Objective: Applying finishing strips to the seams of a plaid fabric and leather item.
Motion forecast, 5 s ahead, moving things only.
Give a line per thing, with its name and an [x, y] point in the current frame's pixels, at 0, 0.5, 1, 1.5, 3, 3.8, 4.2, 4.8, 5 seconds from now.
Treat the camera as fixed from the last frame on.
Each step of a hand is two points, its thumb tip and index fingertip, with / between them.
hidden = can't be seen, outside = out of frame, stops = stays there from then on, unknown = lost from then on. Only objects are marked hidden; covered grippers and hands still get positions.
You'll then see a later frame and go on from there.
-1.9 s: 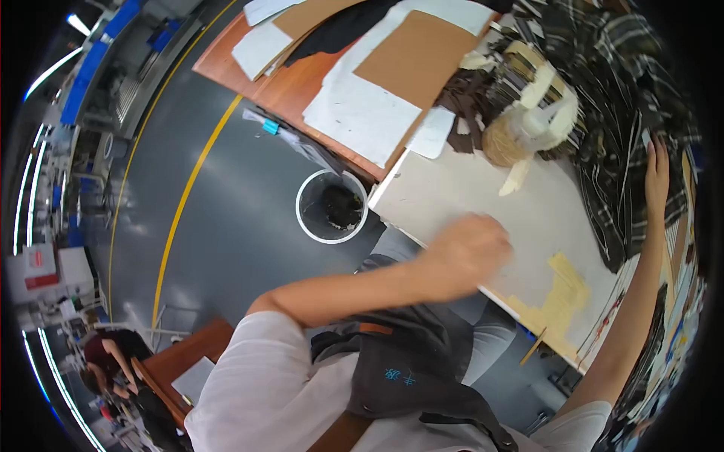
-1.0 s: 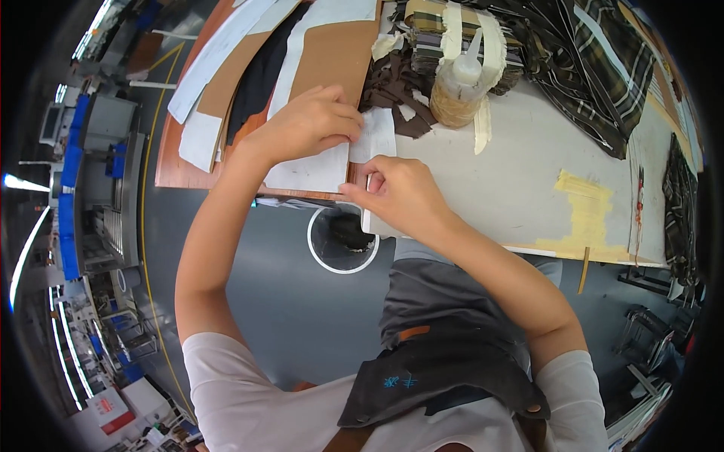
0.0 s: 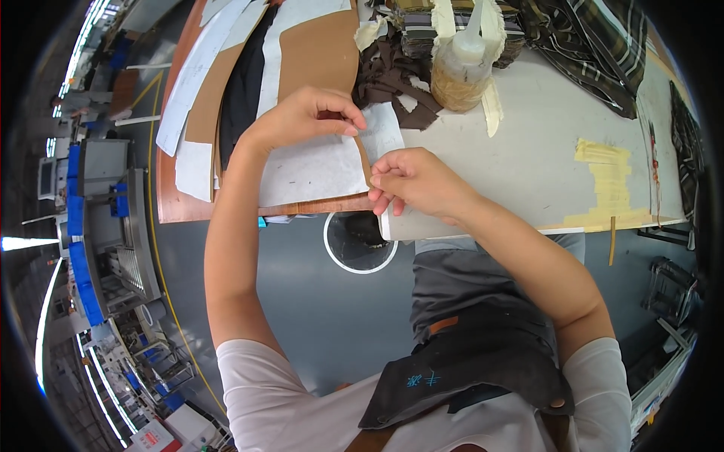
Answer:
plaid fabric piece with dark leather trim: [684, 153] [684, 153] [684, 153] [683, 156] [622, 245] [610, 241] [599, 250] [555, 274] [554, 277]
left hand: [351, 133]/[360, 127] [378, 139]/[361, 102] [357, 138]/[361, 123] [537, 194]/[557, 186] [638, 308]/[649, 295] [601, 291]/[606, 280] [604, 306]/[609, 282] [590, 302]/[595, 290] [585, 310]/[588, 297]
right hand: [373, 178]/[370, 185] [476, 221]/[462, 221] [646, 213]/[640, 208] unknown

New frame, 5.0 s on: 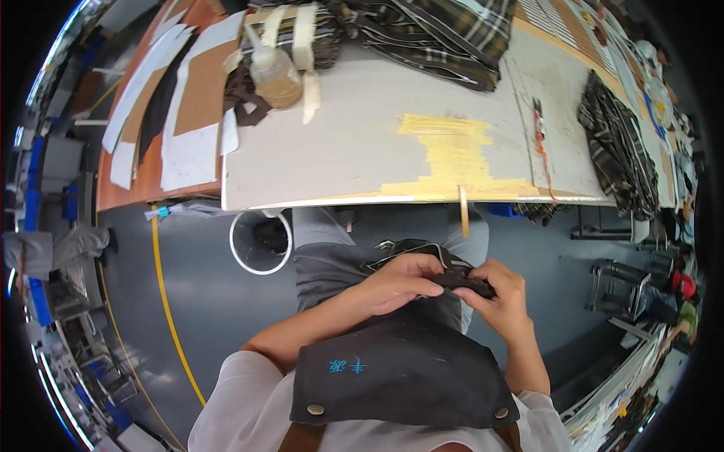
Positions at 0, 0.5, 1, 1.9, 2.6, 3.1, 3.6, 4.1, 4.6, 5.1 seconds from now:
plaid fabric piece with dark leather trim: [443, 271] [447, 288] [462, 275] [445, 263] [442, 250] [448, 235] [445, 246] [450, 252] stops
left hand: [440, 286]/[445, 273] [453, 323]/[471, 311] [465, 318]/[484, 307] [438, 239]/[450, 250] [437, 214]/[450, 228] [437, 207]/[444, 214] [438, 216]/[435, 215] [443, 226]/[444, 228] [447, 226]/[447, 229] [443, 218]/[442, 221]
right hand: [459, 291]/[473, 279] [486, 309]/[483, 298] [492, 295]/[497, 282] [465, 255]/[465, 253] [464, 231]/[462, 230] [457, 248]/[467, 238] [460, 229]/[461, 228] [455, 230]/[457, 226] [455, 228]/[462, 220] [455, 215]/[458, 214]

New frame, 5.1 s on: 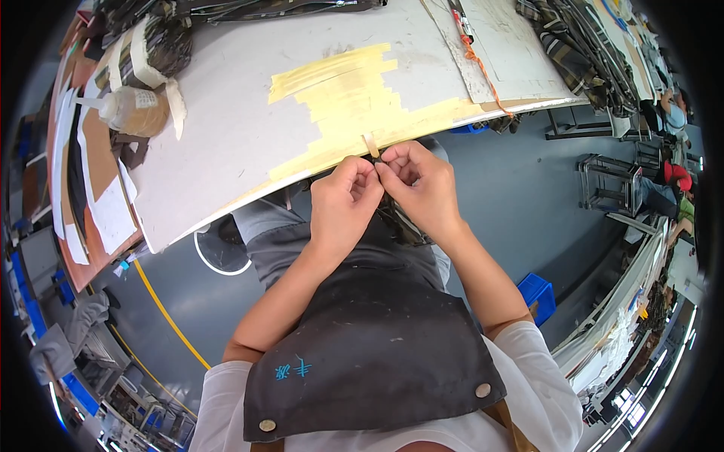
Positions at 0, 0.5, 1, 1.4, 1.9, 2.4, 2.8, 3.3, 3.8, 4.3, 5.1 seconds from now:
plaid fabric piece with dark leather trim: [393, 215] [391, 210] [390, 204] [381, 194] [379, 190] [399, 231] [385, 257] [347, 266] [349, 278] [369, 292] [403, 308]
left hand: [372, 174]/[372, 177] [373, 171]/[371, 173] [366, 170]/[359, 155] [375, 174]/[377, 162] [373, 169]/[375, 164] [392, 273]/[404, 244] [376, 313]/[417, 278] [333, 270]/[360, 258] [309, 248]/[355, 223] [318, 262]/[368, 232] [384, 266]/[421, 249]
right hand: [385, 167]/[388, 164] [386, 162]/[389, 158] [386, 168]/[387, 157] [384, 180]/[388, 163] [381, 185]/[387, 156] [445, 249]/[441, 235] [439, 265]/[427, 256] [436, 254]/[418, 239] [347, 253]/[316, 230] [361, 280]/[334, 264] [406, 297]/[384, 279]

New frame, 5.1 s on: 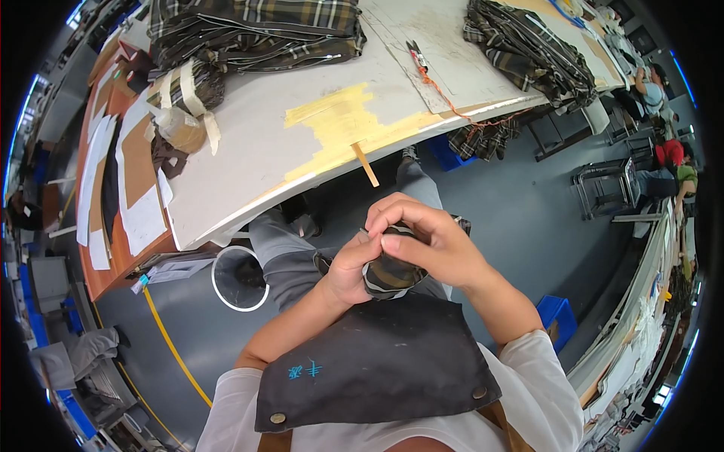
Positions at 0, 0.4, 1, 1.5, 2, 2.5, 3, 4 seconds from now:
plaid fabric piece with dark leather trim: [393, 268] [411, 240] [459, 230] [447, 235] [403, 244] [388, 221] [381, 215] [381, 207]
left hand: [372, 233]/[405, 224] [374, 235]/[411, 219] [454, 222]/[465, 217] [431, 242]/[432, 238] [386, 244]/[396, 234] [382, 225]/[389, 222] [369, 211]/[381, 210] [369, 196]/[379, 196]
right hand: [390, 246]/[370, 232] [426, 249]/[421, 224] [514, 192]/[525, 158] [469, 241]/[466, 225] [416, 237]/[408, 225] [401, 229]/[397, 215] [395, 207]/[397, 203] [395, 195]/[395, 194]

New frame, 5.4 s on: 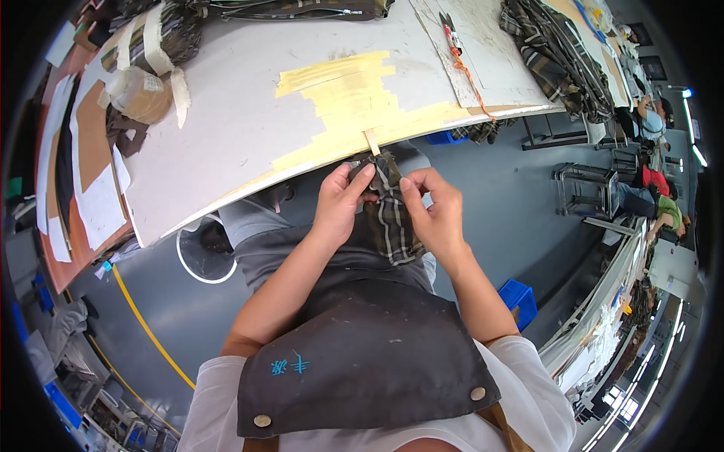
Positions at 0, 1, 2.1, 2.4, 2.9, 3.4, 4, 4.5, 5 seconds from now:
left hand: [369, 166]/[374, 164] [369, 182]/[368, 177] [372, 182]/[369, 179] [375, 180]/[369, 179] [367, 174]/[362, 173] [367, 175]/[364, 174] [365, 176]/[364, 176] [366, 174]/[361, 174] [363, 170]/[361, 170]
right hand: [401, 186]/[408, 184] [380, 173]/[376, 163] [385, 175]/[379, 175] [383, 175]/[380, 177] [383, 174]/[380, 174] [382, 173]/[380, 174] [379, 175]/[380, 174] [378, 170]/[377, 171] [377, 170]/[376, 170]

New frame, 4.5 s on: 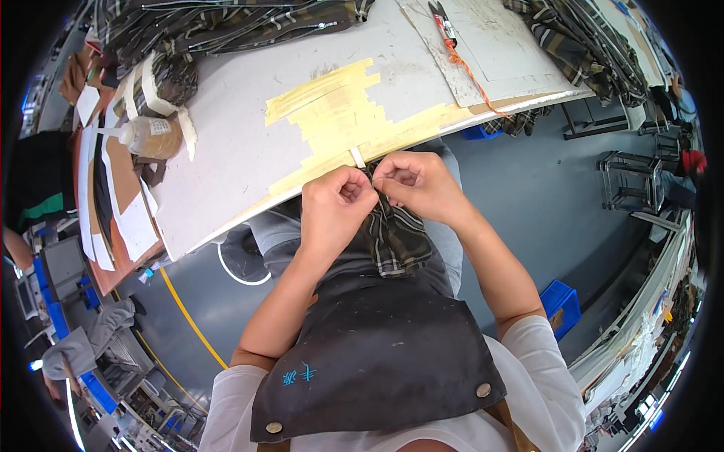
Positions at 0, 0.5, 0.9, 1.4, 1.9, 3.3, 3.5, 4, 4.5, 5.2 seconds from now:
thread snips with orange cord: [443, 25] [443, 25] [443, 25] [443, 25] [443, 25] [419, 228] [415, 229] [401, 210] [400, 197] [438, 58]
left hand: [369, 187]/[364, 188] [366, 184]/[364, 184] [362, 186]/[362, 186] [364, 182]/[362, 184] [361, 179]/[360, 180] [366, 177]/[370, 177] [368, 176]/[372, 176] [368, 177]/[372, 178] [369, 176]/[373, 177] [383, 174]/[385, 175]
right hand: [379, 183]/[379, 185] [379, 183]/[379, 183] [375, 180]/[378, 178] [378, 180]/[379, 178] [378, 172]/[378, 173] [424, 198]/[408, 234] [417, 207]/[409, 242] [407, 190]/[399, 223] [402, 178]/[396, 211] [407, 131]/[414, 126]

